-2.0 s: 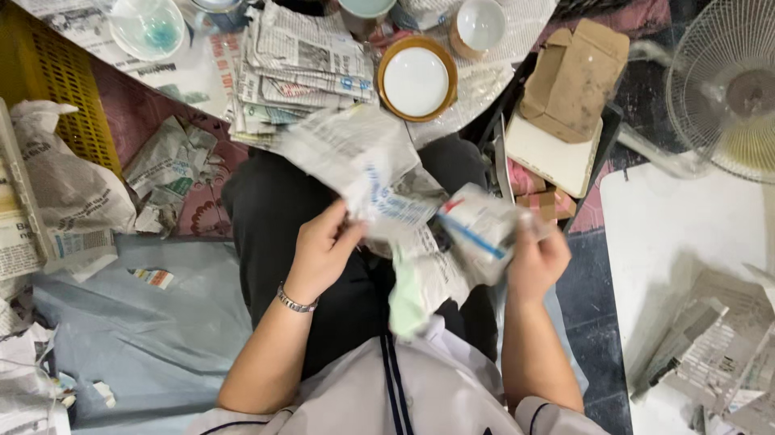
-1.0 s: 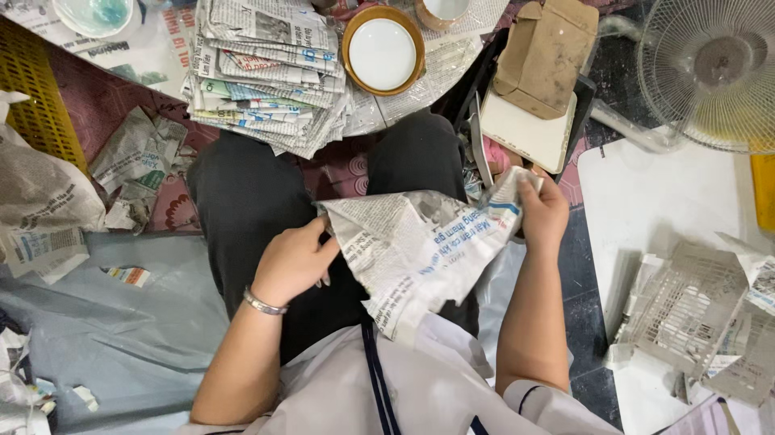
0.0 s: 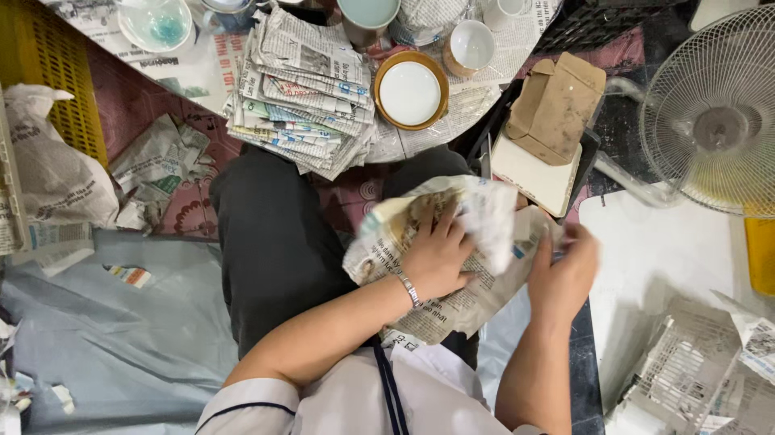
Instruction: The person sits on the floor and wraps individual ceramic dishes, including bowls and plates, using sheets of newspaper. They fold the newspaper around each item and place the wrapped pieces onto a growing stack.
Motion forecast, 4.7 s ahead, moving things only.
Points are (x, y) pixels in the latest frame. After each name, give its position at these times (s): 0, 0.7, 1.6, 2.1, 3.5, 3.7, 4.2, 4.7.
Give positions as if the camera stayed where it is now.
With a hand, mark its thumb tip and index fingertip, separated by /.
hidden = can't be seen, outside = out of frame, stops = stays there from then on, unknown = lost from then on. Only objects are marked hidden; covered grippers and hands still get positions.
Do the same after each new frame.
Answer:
newspaper sheet: (451, 254) (449, 235) (417, 255) (420, 248) (404, 242) stops
small white plate: (409, 92) (409, 92) (409, 92) (409, 92) (420, 105) (385, 70) (295, 74) (299, 78)
left hand: (472, 277)/(482, 224) (470, 276)/(474, 233) (384, 238)/(377, 206) (377, 211)/(374, 186) (427, 128)/(432, 100) (379, 102)/(399, 65) (349, 106)/(324, 69) (388, 132)/(390, 131)
right hand: (545, 234)/(564, 230) (430, 236)/(445, 197) (419, 226)/(439, 190) (425, 222)/(445, 188) (412, 224)/(426, 186) stops

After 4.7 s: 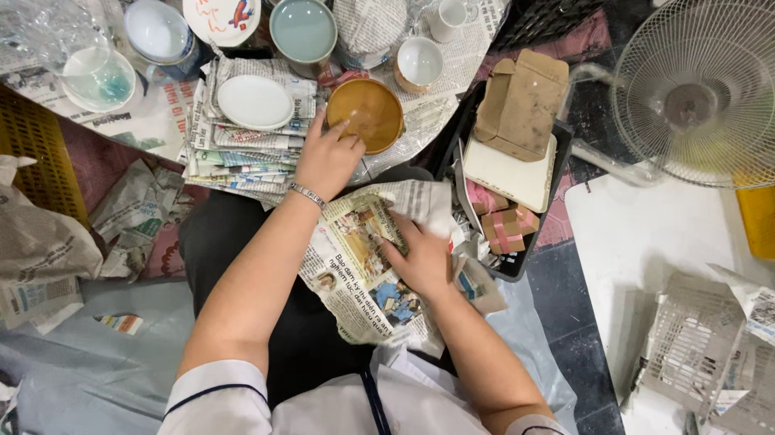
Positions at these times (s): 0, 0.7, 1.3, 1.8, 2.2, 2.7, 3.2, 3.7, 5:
newspaper sheet: (381, 260) (389, 257) (434, 279) (437, 289) (420, 274) (439, 283) (416, 270) (403, 271) (403, 275)
brown ceramic bowl: (364, 116) (406, 283) (425, 287) (448, 313) (428, 300) (444, 308) (433, 295) (420, 276) (407, 273)
left hand: (353, 150)/(356, 148) (384, 310)/(392, 303) (402, 314)/(407, 307) (424, 329)/(426, 319) (405, 324)/(415, 314) (433, 338)/(440, 323) (423, 329)/(439, 309) (409, 328)/(421, 312) (407, 348)/(412, 344)
right hand: (381, 243)/(392, 205) (411, 250)/(424, 209) (538, 296)/(585, 264) (563, 321)/(547, 309) (466, 382)/(485, 331) (493, 300)/(476, 272) (495, 290)/(484, 265) (453, 330)/(449, 311) (425, 317)/(440, 306)

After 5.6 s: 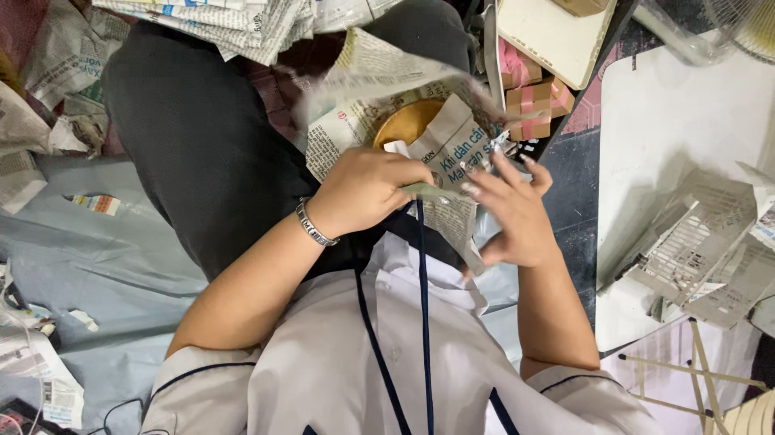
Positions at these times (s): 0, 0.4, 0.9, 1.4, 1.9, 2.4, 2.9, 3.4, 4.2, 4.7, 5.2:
newspaper sheet: (406, 139) (407, 139) (391, 120) (399, 125) (389, 125) (387, 128) (424, 117) (423, 117) (413, 142) stops
left hand: (417, 192)/(425, 183) (415, 191)/(427, 176) (382, 286)/(389, 272) (418, 211)/(426, 186) (416, 217)/(431, 202) (413, 219)/(428, 205) (415, 224)/(440, 208) (419, 228)/(428, 191) (412, 231)/(429, 195) (410, 232)/(428, 198) (400, 229)/(413, 203)
right hand: (467, 268)/(471, 187) (445, 207)/(458, 201) (451, 186)/(457, 183) (444, 183)/(507, 143) (460, 179)/(464, 134) (449, 153)/(482, 109) (451, 171)/(476, 146) (449, 166)/(476, 134) (462, 144)/(452, 117) (439, 148)/(458, 103) (448, 146)/(453, 120)

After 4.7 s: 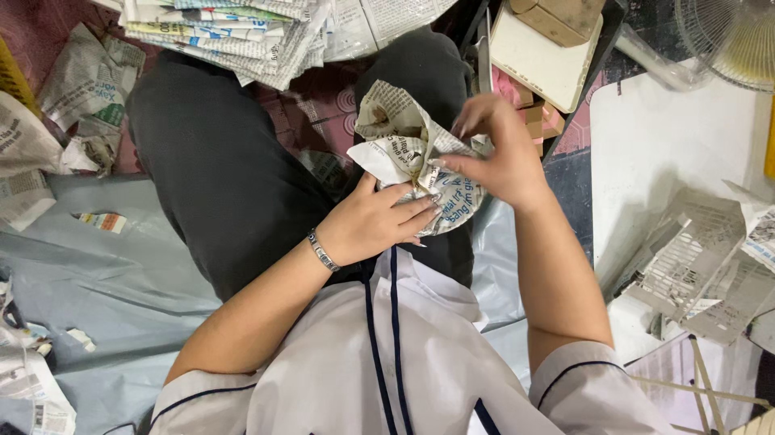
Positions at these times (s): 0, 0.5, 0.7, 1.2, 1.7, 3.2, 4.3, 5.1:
newspaper sheet: (418, 160) (420, 161) (425, 164) (425, 186) (429, 198) (429, 197) (437, 164) (411, 198)
left hand: (414, 246)/(432, 213) (404, 243)/(417, 217) (380, 200)/(329, 135) (425, 183)/(430, 137) (415, 204)/(444, 178) (398, 182)/(407, 163) (412, 151)/(438, 121) (389, 162)/(397, 179)
right hand: (442, 165)/(460, 124) (450, 163)/(455, 139) (454, 172)/(462, 151) (453, 172)/(452, 150) (458, 174)/(452, 150) (447, 186)/(463, 175) (389, 237)/(403, 186) (441, 211)/(442, 207)

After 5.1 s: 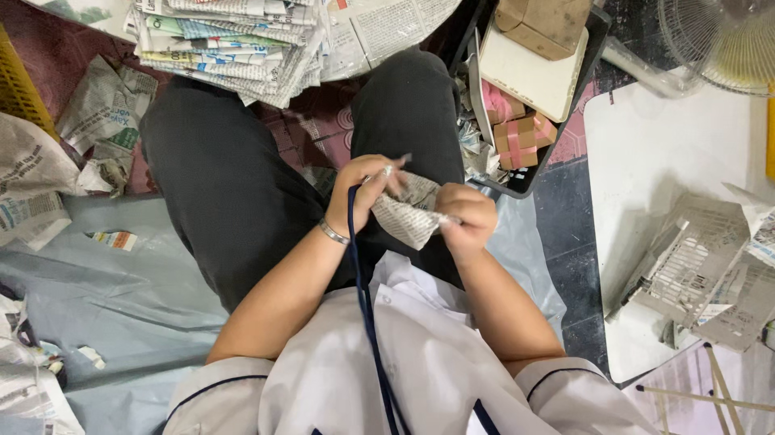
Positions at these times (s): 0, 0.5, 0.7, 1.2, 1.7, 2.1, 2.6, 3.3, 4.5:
newspaper sheet: (409, 208) (384, 176) (379, 171) (373, 137) outside outside outside (394, 138) (374, 141)
left hand: (386, 174)/(395, 190) (359, 161)/(345, 143) (317, 145)/(347, 137) (321, 124)/(343, 110) (343, 125)/(370, 122) (370, 136)/(386, 140) (373, 138)/(386, 144) (366, 132)/(367, 103) (430, 207)/(392, 141)
right hand: (438, 219)/(439, 215) (452, 166)/(428, 156) (435, 161)/(417, 150) (437, 116)/(409, 123) (361, 29)/(391, 35) (348, 37)/(370, 34) (381, 47)/(371, 36) (398, 218)/(401, 191) (397, 116)/(399, 100)

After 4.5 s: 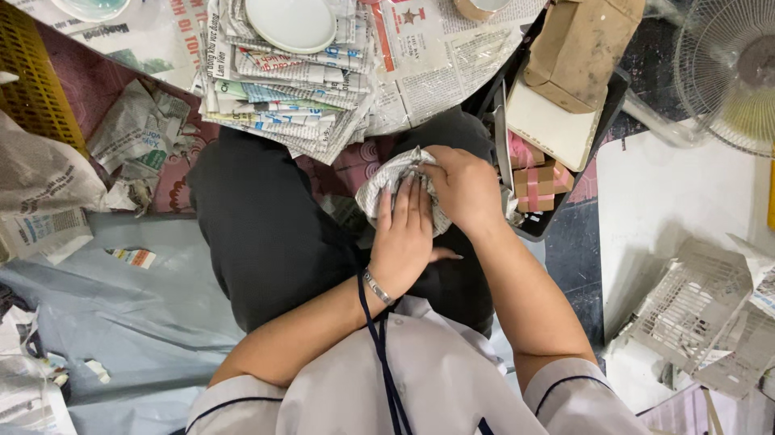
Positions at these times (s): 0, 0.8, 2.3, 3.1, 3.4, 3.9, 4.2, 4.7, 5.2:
newspaper sheet: (403, 187) (414, 229) (392, 170) (400, 178) (417, 99) (423, 70) (416, 63) (414, 52) (414, 52)
left hand: (452, 252)/(420, 189) (385, 220)/(395, 232) (334, 155)/(357, 147) (352, 151)/(360, 180) (342, 132)/(364, 116) (379, 158)/(406, 161) (387, 157)/(412, 160) (395, 157)/(411, 163) (305, 62)/(294, 23)
right hand: (427, 167)/(429, 152) (428, 213)/(425, 195) (451, 151)/(427, 144) (445, 144)/(422, 148) (476, 68)/(445, 66) (481, 43)/(459, 50) (466, 46)/(462, 47) (421, 71)/(457, 36) (389, 99)/(422, 44)

